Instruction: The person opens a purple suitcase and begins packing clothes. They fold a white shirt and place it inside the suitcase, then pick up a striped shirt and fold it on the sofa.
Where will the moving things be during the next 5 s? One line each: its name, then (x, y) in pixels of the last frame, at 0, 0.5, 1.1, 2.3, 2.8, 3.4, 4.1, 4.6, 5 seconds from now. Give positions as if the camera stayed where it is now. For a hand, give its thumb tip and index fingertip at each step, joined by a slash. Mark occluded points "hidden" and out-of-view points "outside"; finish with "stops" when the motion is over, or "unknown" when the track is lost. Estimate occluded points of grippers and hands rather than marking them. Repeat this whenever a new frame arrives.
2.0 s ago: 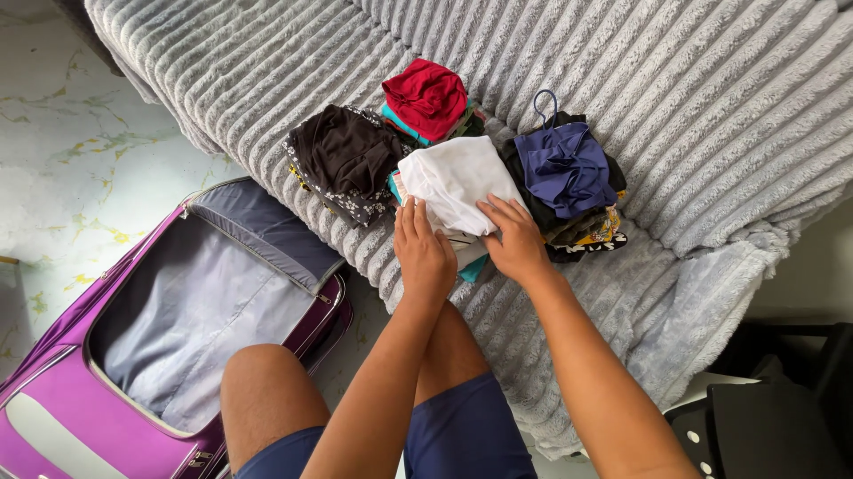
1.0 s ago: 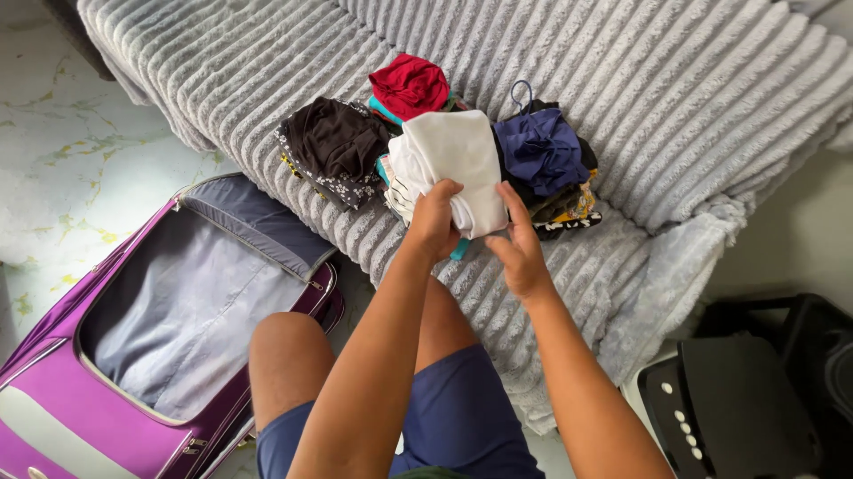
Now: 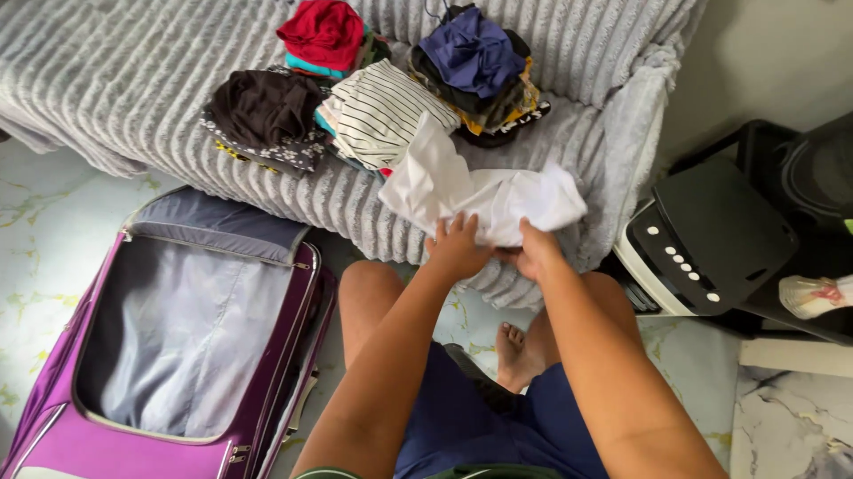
white shirt: (480, 197) (487, 201) (495, 203) (477, 212) (482, 208) (471, 216) (469, 218) (473, 212) (496, 191)
left hand: (494, 248)/(474, 212) (475, 240)/(459, 222) (434, 202)/(393, 194) (416, 224)/(367, 208) (484, 237)/(470, 199) (534, 194)/(536, 193) (513, 184)/(494, 165) (422, 244)/(400, 255) (446, 209)/(439, 199)
right hand: (522, 218)/(510, 219) (550, 206)/(553, 198) (545, 225)/(546, 224) (520, 216)/(557, 205) (530, 208)/(536, 204) (552, 222)/(547, 215) (543, 223)/(561, 227) (536, 185)/(542, 180) (557, 183)/(568, 170)

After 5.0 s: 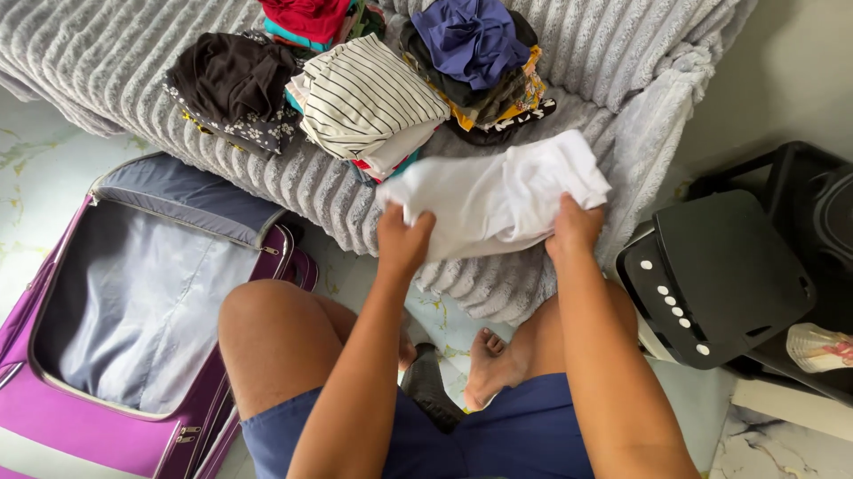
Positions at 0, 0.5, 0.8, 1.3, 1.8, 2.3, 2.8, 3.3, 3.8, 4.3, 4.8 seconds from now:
white shirt: (490, 197) (490, 203) (482, 201) (484, 201) (486, 202) (484, 205) (477, 201) (438, 205) (442, 209) (469, 212) (475, 220)
left hand: (427, 214)/(422, 200) (407, 209)/(405, 215) (453, 232)/(445, 216) (432, 240)/(441, 233) (469, 244)/(463, 234) (516, 243)/(516, 218) (523, 216)/(512, 197) (409, 212)/(407, 200) (408, 199)/(398, 205) (461, 214)/(462, 182) (459, 182)/(450, 154)
right hand: (564, 194)/(580, 180) (570, 213)/(575, 208) (522, 234)/(573, 224) (514, 260)/(515, 248) (529, 229)/(564, 212) (548, 201)/(577, 187) (547, 188)/(563, 168) (455, 209)/(475, 172) (464, 208)/(477, 209) (480, 213)/(484, 180) (500, 206)/(528, 183)

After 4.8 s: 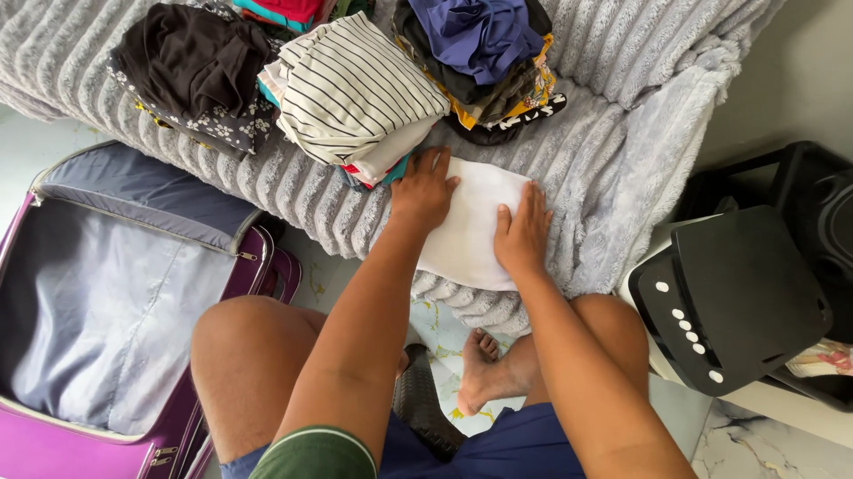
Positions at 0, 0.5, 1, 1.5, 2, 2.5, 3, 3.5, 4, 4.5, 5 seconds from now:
white shirt: (473, 222) (468, 231) (465, 230) (463, 233) (404, 269) (271, 310) (172, 372) outside outside (87, 420) (122, 395)
left hand: (457, 180)/(446, 148) (447, 177)/(444, 179) (441, 179)/(434, 168) (436, 242)/(395, 213) (355, 274)/(356, 217) (221, 351)/(191, 265) (140, 418)/(80, 354) outside outside (98, 456)/(53, 432) (147, 435)/(125, 415)
right hand: (501, 207)/(530, 182) (512, 214)/(519, 204) (520, 200)/(514, 208) (490, 236)/(520, 203) (450, 269)/(461, 214) (357, 302)/(328, 221) (259, 337)/(201, 272) (201, 437)/(141, 404) (169, 473)/(105, 452) (133, 382)/(72, 376) (172, 371)/(132, 358)

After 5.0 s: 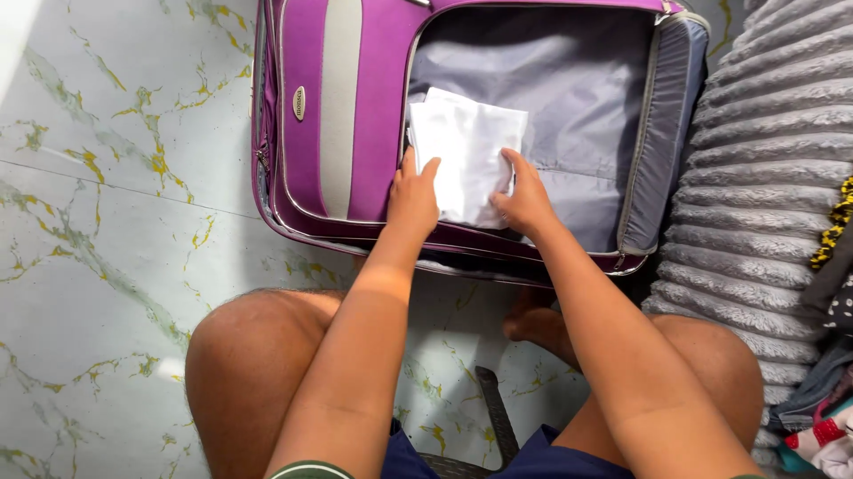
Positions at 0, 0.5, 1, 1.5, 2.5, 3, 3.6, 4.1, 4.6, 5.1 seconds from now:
white shirt: (467, 157) (453, 157) (459, 165) (447, 177) (446, 170) (445, 170) (434, 167) stops
left hand: (421, 192)/(435, 158) (413, 186)/(417, 155) (441, 124)/(443, 112) (414, 142)/(418, 119) (431, 169)/(428, 121) (451, 199)/(434, 133) (448, 255)/(441, 240) (518, 330)/(513, 295) (685, 445)/(689, 412) outside
right hand: (495, 197)/(505, 149) (492, 197)/(479, 159) (479, 195)/(484, 159) (472, 213)/(464, 170) (445, 206)/(471, 155) (452, 215)/(479, 151) (470, 242)/(477, 209) (520, 324)/(532, 295) (696, 446)/(718, 425) outside

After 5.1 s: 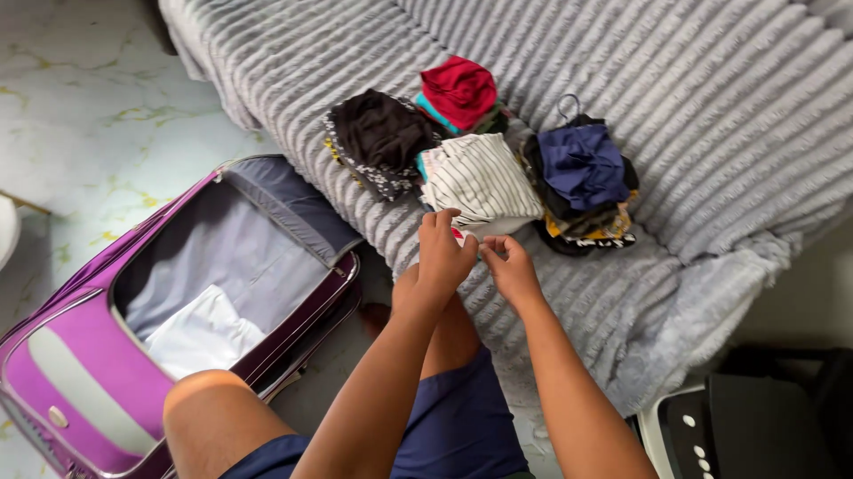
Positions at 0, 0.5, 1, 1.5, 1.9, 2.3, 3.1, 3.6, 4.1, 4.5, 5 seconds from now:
white shirt with black stripes: (478, 178) (478, 178) (475, 180) (469, 178) (445, 256) (391, 304) (276, 375) (204, 325) (213, 302) (299, 331) (403, 329)
cream camisole: hidden hidden hidden hidden hidden hidden hidden hidden hidden (264, 291) (408, 301)
left hand: (468, 238)/(456, 212) (468, 234)/(449, 212) (466, 230)/(446, 211) (459, 235)/(443, 214) (381, 232)/(427, 225) (347, 292)/(370, 278) (210, 393)/(220, 377) (154, 344)/(149, 331) (172, 319)/(176, 299) (256, 321)/(268, 318) (373, 312)/(398, 318)
right hand: (482, 247)/(483, 242) (511, 246)/(504, 245) (503, 212)/(494, 219) (496, 186)/(482, 180) (483, 255)/(459, 239) (417, 283)/(407, 266) (278, 384)/(264, 347) (188, 325)/(180, 305) (192, 325)/(200, 290) (279, 302)/(283, 269) (397, 335)/(416, 285)

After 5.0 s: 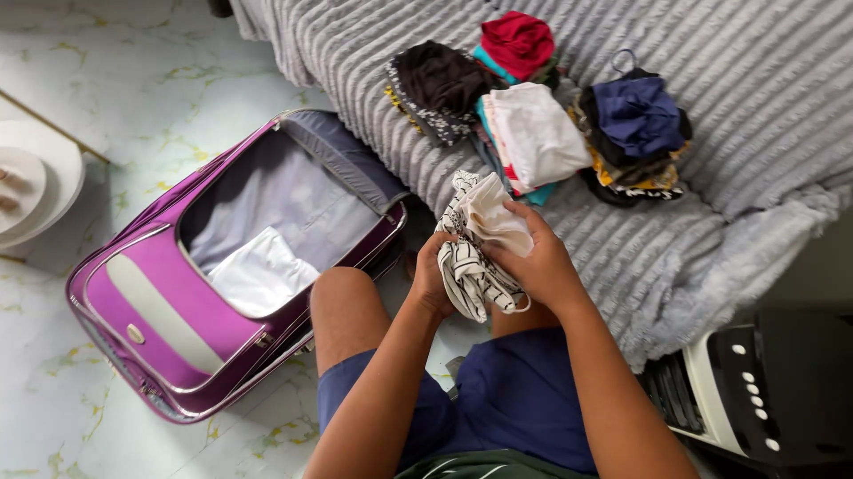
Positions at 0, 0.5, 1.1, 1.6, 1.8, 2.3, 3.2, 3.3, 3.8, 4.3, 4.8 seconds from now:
white shirt with black stripes: (471, 263) (522, 249) (525, 232) (523, 242) (524, 237) (534, 246) (607, 234) (606, 233) (613, 235) (662, 230) (645, 197)
cream camisole: (497, 217) (570, 228) (604, 244) (585, 121) (576, 93) (553, 116) stops
left hand: (453, 236)/(477, 242) (512, 218)/(540, 222) (515, 215)/(532, 222) (502, 221)/(512, 234) (504, 221)/(518, 233) (514, 222)/(535, 234) (567, 223)/(540, 210) (568, 232)/(541, 204) (587, 223)/(552, 201) (641, 266)/(645, 237) (586, 165)/(603, 182)
right hand: (486, 249)/(501, 206) (630, 207)/(604, 209) (621, 231)/(625, 221) (608, 109)/(610, 95) (597, 89)/(597, 79) (569, 204)/(558, 204) (616, 266)/(644, 257) (589, 266)/(625, 252) (573, 267)/(605, 249) (642, 219)/(633, 227) (680, 211)/(664, 189)

